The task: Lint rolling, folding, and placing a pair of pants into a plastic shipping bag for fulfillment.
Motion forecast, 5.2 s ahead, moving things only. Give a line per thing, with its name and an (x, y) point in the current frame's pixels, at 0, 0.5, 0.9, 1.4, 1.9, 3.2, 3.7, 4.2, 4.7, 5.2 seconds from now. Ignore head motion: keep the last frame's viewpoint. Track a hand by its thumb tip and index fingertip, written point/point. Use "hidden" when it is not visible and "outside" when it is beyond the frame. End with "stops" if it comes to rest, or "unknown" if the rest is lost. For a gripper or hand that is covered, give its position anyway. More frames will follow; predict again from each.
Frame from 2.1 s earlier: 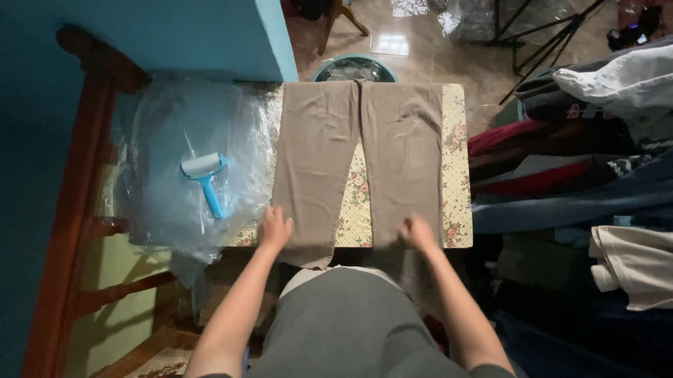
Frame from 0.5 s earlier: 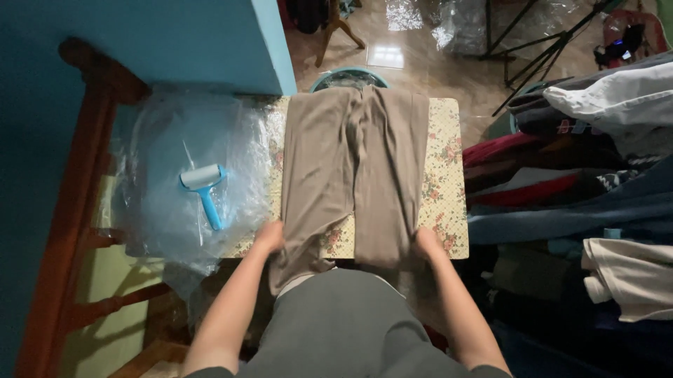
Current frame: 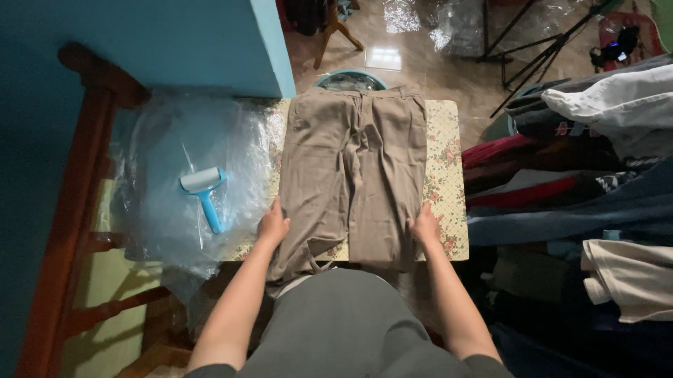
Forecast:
taupe pants: (355, 176) (350, 183) (352, 190) (351, 189) (348, 188) (345, 185) (342, 178) (352, 139) (341, 174) (343, 172)
left hand: (288, 220)/(277, 201) (281, 239)/(271, 227) (271, 270)/(271, 269) (302, 175)/(283, 161) (314, 154)/(300, 148) (358, 118)/(357, 91) (325, 123)/(332, 97) (323, 62)/(293, 42) (328, 214)/(324, 207) (330, 204)/(331, 199)
right hand: (409, 219)/(424, 206) (404, 238)/(409, 232) (401, 271)/(408, 270) (403, 157)/(429, 141) (390, 135)/(396, 138) (348, 74)/(348, 76) (362, 134)/(371, 106) (399, 56)/(417, 55) (364, 218)/(381, 201) (326, 250)/(327, 226)

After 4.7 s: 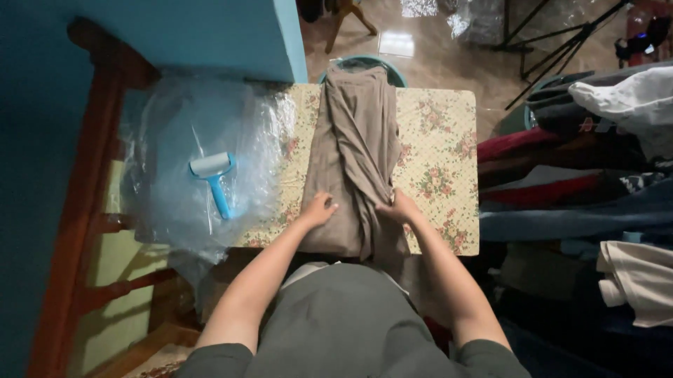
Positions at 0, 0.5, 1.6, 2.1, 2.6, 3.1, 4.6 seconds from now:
left hand: (338, 204)/(333, 196) (340, 193)/(340, 188) (315, 221)/(319, 214) (306, 198)/(302, 202) (314, 238)/(312, 235) (310, 224)/(308, 211) (330, 180)/(324, 183)
right hand: (374, 209)/(392, 192) (335, 240)/(336, 216) (341, 266)/(342, 257) (356, 210)/(360, 202) (364, 187)/(369, 190) (371, 203)/(374, 198) (404, 138)/(403, 138)

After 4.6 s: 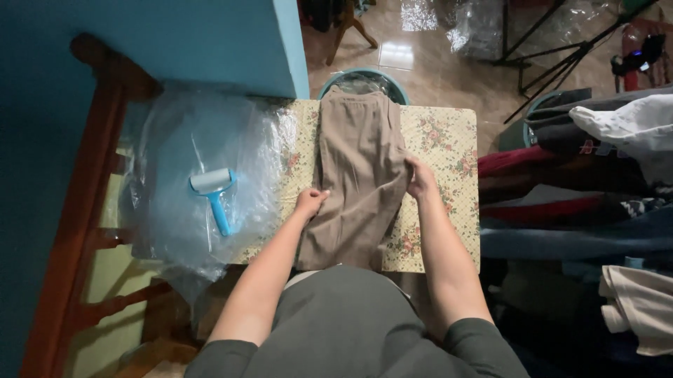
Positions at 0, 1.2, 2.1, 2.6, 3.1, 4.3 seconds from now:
left hand: (329, 193)/(323, 196) (330, 167)/(316, 163) (327, 196)/(319, 192) (318, 206)/(315, 212) (317, 248)/(309, 247) (318, 164)/(314, 165)
right hand: (404, 153)/(403, 152) (409, 155)/(425, 160) (385, 203)/(390, 208) (381, 220)/(382, 224) (376, 260)/(393, 235) (405, 177)/(414, 172)

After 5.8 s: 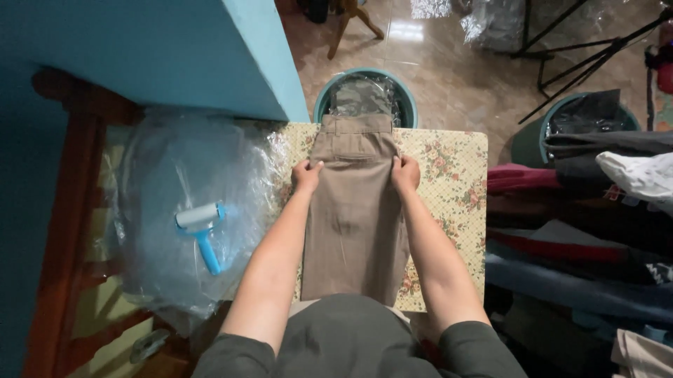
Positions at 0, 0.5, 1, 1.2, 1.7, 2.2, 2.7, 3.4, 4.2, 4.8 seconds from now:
blue lint roller: (201, 230) (201, 230) (201, 230) (201, 230) (209, 225) (245, 212) (360, 228) (380, 145) (349, 195) (355, 157)
left hand: (322, 164)/(310, 161) (319, 159)/(315, 156) (340, 217)/(335, 187) (331, 218)/(323, 188) (234, 229)/(209, 218) (262, 226)/(253, 222) (358, 237)/(352, 230) (342, 259)/(338, 212) (336, 260)/(336, 218) (339, 262)/(336, 218)
right hand: (396, 157)/(394, 161) (399, 158)/(400, 164) (356, 208)/(365, 182) (380, 205)/(397, 181) (391, 234)/(404, 216) (367, 253)/(379, 235) (357, 250)/(366, 231) (373, 165)/(377, 162) (347, 217)/(354, 207) (348, 180)/(358, 171)

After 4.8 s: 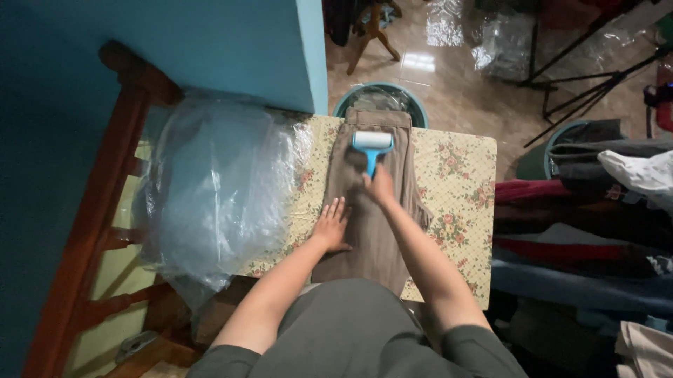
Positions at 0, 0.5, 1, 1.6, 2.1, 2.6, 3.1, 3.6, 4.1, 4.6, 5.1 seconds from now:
blue lint roller: (372, 151) (344, 184) (356, 129) (360, 159) (438, 159) (476, 207) (476, 207) (476, 207) (476, 207) (402, 221) (408, 159)
left hand: (350, 250)/(350, 208) (352, 250)/(343, 220) (348, 247)/(347, 214) (349, 250)/(348, 218) (345, 250)/(342, 219) (330, 228)/(319, 207) (329, 210)/(325, 202) (339, 195)/(333, 196) (333, 204)/(330, 203) (326, 205)/(323, 203) (322, 209)/(320, 207)
right hand: (363, 175)/(373, 167) (341, 207)/(347, 199) (350, 149)/(358, 144) (355, 181)/(363, 173) (425, 182)/(434, 177) (427, 218)/(450, 212) (413, 207)/(424, 199) (412, 198)/(428, 195) (458, 212)/(488, 207) (399, 238)/(404, 234) (404, 172)/(409, 171)

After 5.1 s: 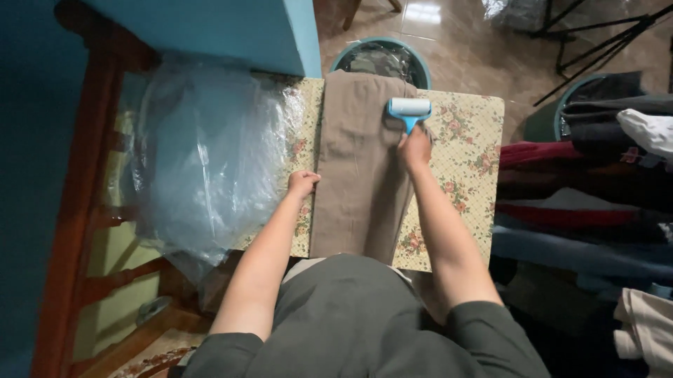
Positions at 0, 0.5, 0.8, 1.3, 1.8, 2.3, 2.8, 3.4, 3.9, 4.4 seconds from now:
taupe pants: (366, 166) (365, 164) (369, 152) (363, 166) (368, 163) (363, 167) stops
blue lint roller: (409, 120) (393, 138) (363, 177) (381, 102) (334, 171) (367, 88) (468, 177) stops
left hand: (320, 177)/(318, 175) (320, 175)/(318, 173) (319, 177)/(318, 176) (318, 178)/(317, 176) (317, 181)/(315, 178) (322, 180)/(320, 177) (318, 206)/(312, 203) (325, 204)/(318, 191) (327, 168)/(318, 156) (322, 196)/(315, 188)
right hand: (405, 135)/(410, 133) (381, 159)/(398, 143) (358, 196)/(366, 184) (372, 116)/(382, 109) (330, 191)/(338, 181) (360, 105)/(368, 99) (457, 192)/(467, 191) (396, 199)/(408, 193) (404, 157)/(418, 153) (445, 191)/(477, 184)

